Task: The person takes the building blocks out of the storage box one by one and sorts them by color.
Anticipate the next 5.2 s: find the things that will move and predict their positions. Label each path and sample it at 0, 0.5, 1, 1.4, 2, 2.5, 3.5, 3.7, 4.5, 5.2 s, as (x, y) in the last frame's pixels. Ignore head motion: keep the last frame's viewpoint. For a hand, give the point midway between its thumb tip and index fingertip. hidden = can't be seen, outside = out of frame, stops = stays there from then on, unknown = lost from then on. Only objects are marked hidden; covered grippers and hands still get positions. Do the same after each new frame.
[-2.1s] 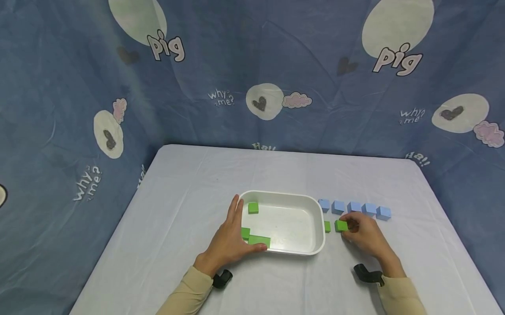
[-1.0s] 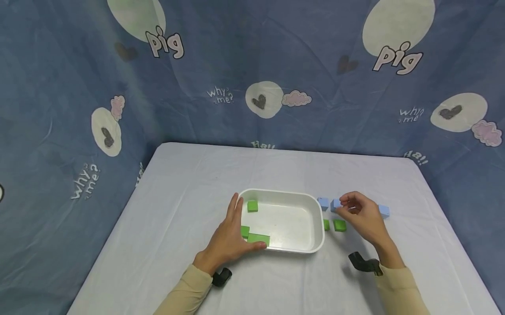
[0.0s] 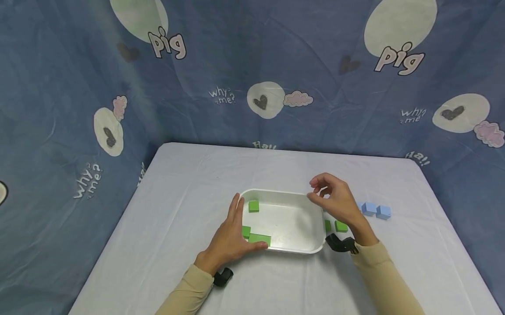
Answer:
long green rectangular block: (260, 239) (260, 239) (260, 239) (260, 239) (260, 239) (260, 239) (260, 239) (259, 239) (261, 226) (268, 211)
right hand: (301, 190) (291, 189) (276, 191) (264, 189) (252, 208) (247, 220) (248, 238) (248, 237) (253, 228) (258, 213)

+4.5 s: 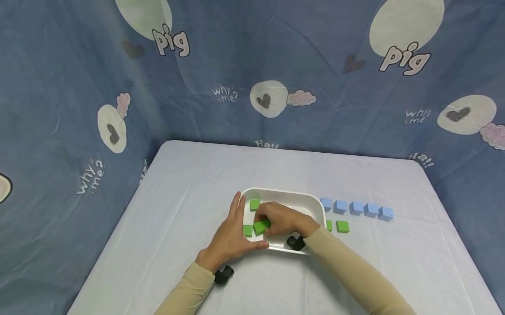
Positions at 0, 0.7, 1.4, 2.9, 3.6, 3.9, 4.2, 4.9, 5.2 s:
long green rectangular block: (263, 226) (271, 211) (306, 201) (359, 214) (361, 220) (358, 226) (360, 227) (369, 228) (369, 229)
right hand: (255, 227) (260, 212) (293, 202) (343, 214) (346, 220) (343, 226) (345, 227) (355, 228) (355, 229)

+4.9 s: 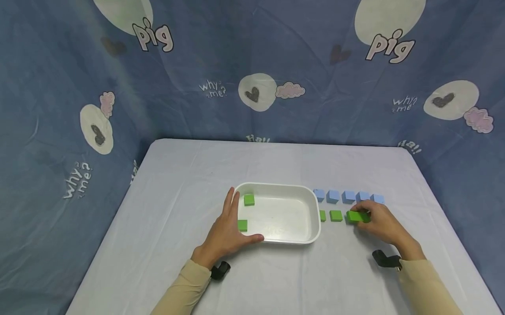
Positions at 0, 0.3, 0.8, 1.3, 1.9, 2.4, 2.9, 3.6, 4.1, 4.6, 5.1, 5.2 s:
right hand: (346, 217) (347, 219) (346, 211) (334, 185) (316, 171) (297, 166) (280, 168) (260, 174) (253, 181) (246, 190) (243, 195) (242, 197)

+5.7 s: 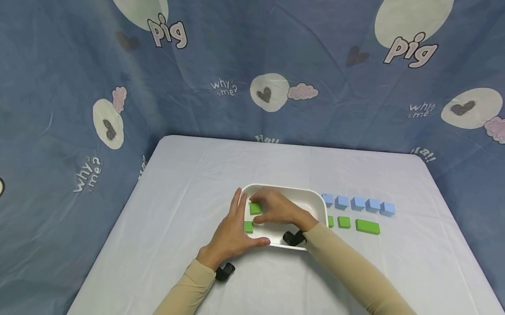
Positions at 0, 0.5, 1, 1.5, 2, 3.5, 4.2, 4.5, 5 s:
green cube block: (256, 208) (256, 211) (256, 213) (257, 208) (260, 205) (300, 195) (329, 194) (344, 193) (362, 197)
right hand: (246, 210) (249, 211) (250, 213) (250, 209) (253, 206) (292, 198) (320, 197) (334, 195) (351, 199)

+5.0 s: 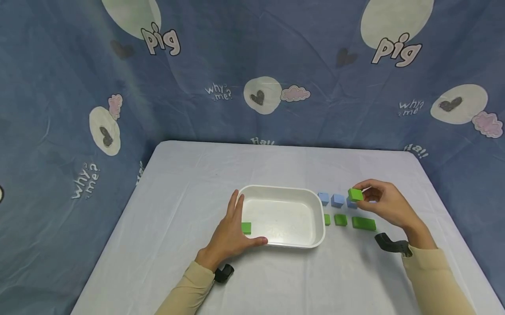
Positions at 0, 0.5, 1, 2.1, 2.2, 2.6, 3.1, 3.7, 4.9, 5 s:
green cube block: (355, 194) (374, 196) (387, 199) (387, 222) (387, 224) (384, 224) (383, 225) stops
right hand: (345, 197) (363, 198) (377, 202) (378, 224) (378, 224) (376, 225) (374, 225) (383, 204) (338, 179) (334, 178)

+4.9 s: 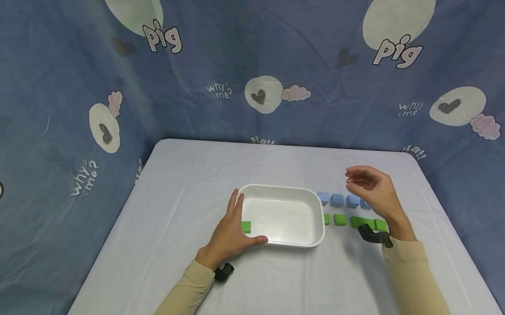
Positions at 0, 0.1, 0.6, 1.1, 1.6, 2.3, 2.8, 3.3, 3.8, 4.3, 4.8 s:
right hand: (338, 179) (335, 178) (309, 174) (288, 172) (271, 176) (257, 185) (249, 192) (242, 212) (242, 219) (242, 224) (243, 226)

